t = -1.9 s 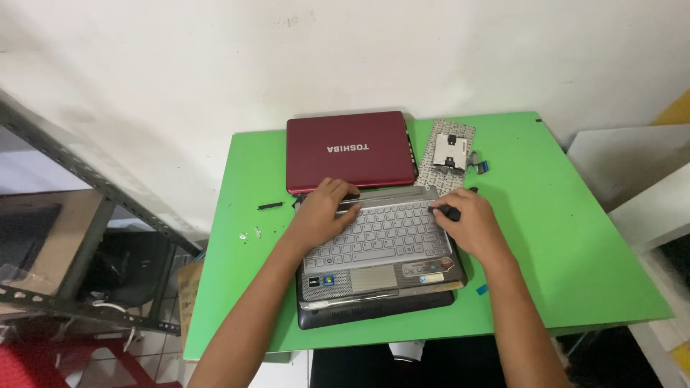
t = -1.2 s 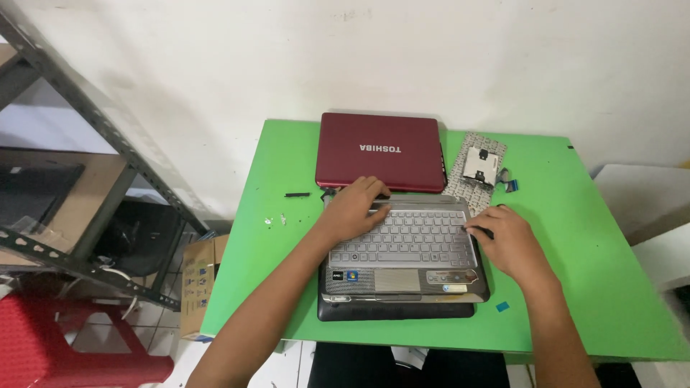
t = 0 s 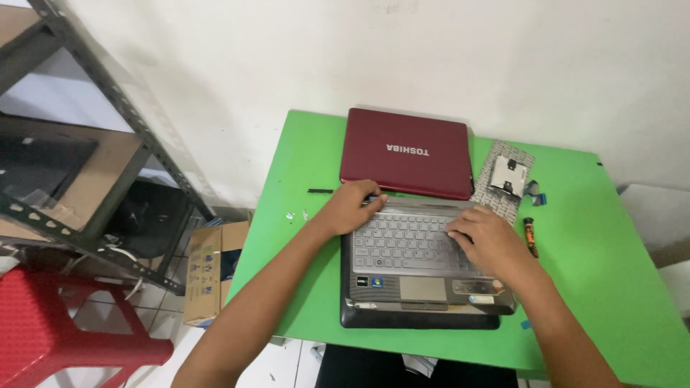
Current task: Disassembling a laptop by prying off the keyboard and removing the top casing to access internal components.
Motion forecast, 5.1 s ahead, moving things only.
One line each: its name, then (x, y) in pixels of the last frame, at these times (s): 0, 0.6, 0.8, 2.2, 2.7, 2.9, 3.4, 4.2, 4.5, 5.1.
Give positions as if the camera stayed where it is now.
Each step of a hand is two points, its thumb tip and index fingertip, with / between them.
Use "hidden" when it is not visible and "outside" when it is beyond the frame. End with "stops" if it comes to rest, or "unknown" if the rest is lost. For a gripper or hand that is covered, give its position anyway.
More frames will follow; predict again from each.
right hand: (453, 233)/(452, 234) (377, 228)/(377, 231) (363, 225)/(363, 229) (358, 233)/(358, 237) (362, 234)/(361, 233) (364, 236)/(363, 239) (369, 231)/(368, 234) (376, 228)/(380, 229) (381, 235)/(380, 234) (389, 233)/(386, 228)

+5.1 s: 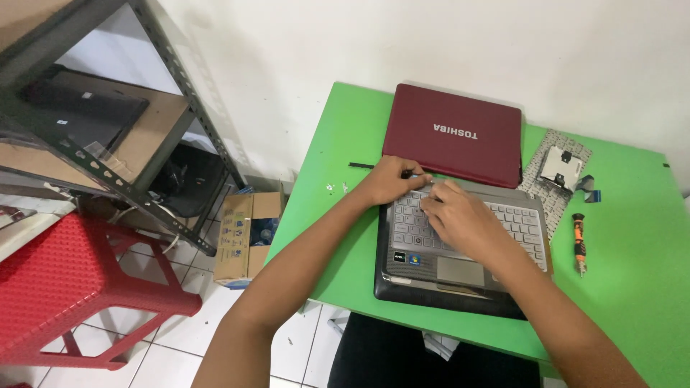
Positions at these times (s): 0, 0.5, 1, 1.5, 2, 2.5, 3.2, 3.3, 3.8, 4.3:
left hand: (431, 179)/(427, 182) (431, 180)/(428, 182) (431, 180)/(427, 182) (432, 180)/(430, 183) (430, 182)/(427, 183) (434, 192)/(428, 180) (437, 194)/(441, 177) stops
right hand: (430, 213)/(427, 209) (420, 219)/(417, 218) (445, 224)/(441, 221) (444, 221)/(440, 217) (425, 209)/(421, 204) (455, 218)/(451, 215) (440, 212)/(437, 207) (441, 216)/(437, 212) (456, 223)/(451, 220) (465, 220)/(461, 218)

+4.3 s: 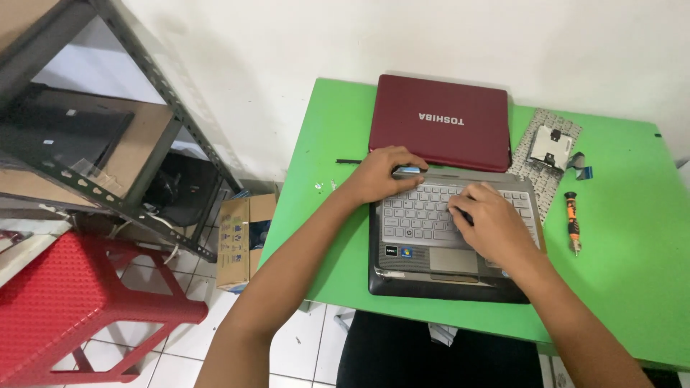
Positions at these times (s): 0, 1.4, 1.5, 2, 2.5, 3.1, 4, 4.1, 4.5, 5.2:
small black hand tool: hidden hidden hidden (475, 210) (468, 221) (486, 219) (468, 213) (471, 220) (497, 220) (495, 221)
right hand: (453, 208)/(450, 206) (455, 215)/(453, 212) (454, 214)/(451, 212) (464, 203)/(462, 202) (453, 213)/(450, 210) (476, 216)/(475, 215) (458, 206)/(457, 202) (460, 213)/(459, 211) (484, 218)/(479, 208) (483, 214)/(483, 212)

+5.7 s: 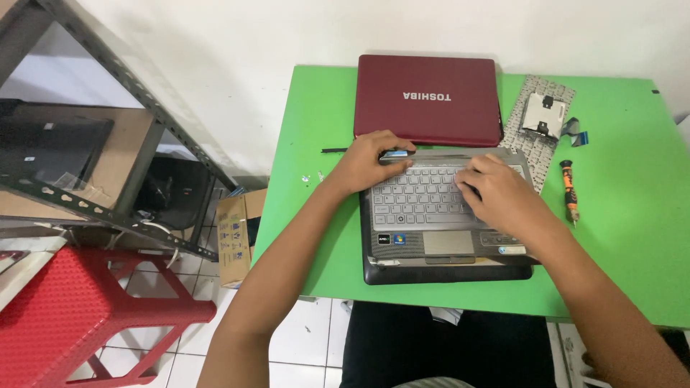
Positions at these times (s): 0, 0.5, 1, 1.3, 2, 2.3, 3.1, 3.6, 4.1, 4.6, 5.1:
small black hand tool: (473, 191) (495, 195) (498, 194) (496, 192) (487, 196) (501, 204) (495, 204) (519, 197) (508, 196) (499, 189) (516, 205)
right hand: (461, 183)/(459, 182) (485, 194)/(480, 187) (487, 188)/(484, 185) (485, 185)/(485, 182) (476, 190)/(473, 185) (490, 198)/(487, 194) (484, 198)/(479, 194) (509, 192)/(505, 188) (496, 188)/(493, 186) (487, 177)/(482, 174) (503, 196)/(502, 193)

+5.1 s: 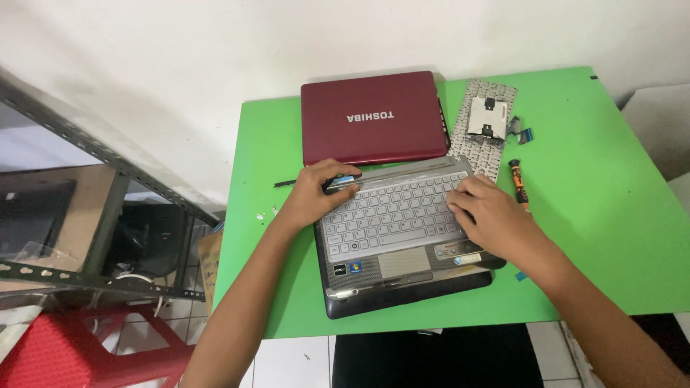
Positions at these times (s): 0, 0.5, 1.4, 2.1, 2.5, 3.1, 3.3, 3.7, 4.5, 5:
small black hand tool: (468, 214) (467, 200) (480, 201) (478, 217) (489, 202) (489, 209) (499, 212) (500, 213) (503, 215) (481, 217)
right hand: (455, 208)/(453, 204) (455, 196)/(453, 191) (469, 196)/(466, 191) (465, 208)/(459, 203) (474, 196)/(470, 189) (472, 201)/(464, 198) (483, 205)/(472, 198) (463, 212)/(454, 205) (495, 210)/(495, 199) (472, 215)/(470, 202)

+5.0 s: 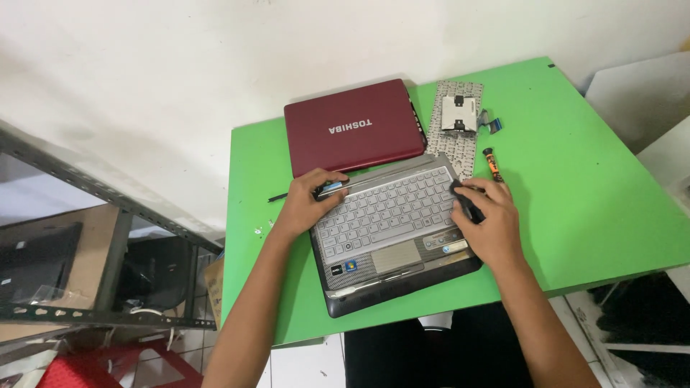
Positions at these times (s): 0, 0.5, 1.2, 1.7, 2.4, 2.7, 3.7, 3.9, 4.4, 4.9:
small black hand tool: (468, 204) (467, 205) (470, 176) (483, 189) (483, 189) (483, 189) (491, 191) (486, 193) (466, 196) (466, 193)
right hand: (460, 204)/(455, 191) (458, 201)/(454, 195) (458, 182)/(448, 182) (469, 191)/(464, 191) (448, 196)/(443, 199) (463, 190)/(459, 192) (471, 200)/(462, 200) (465, 200)/(455, 200) (445, 202)/(436, 201) (447, 197)/(442, 194)

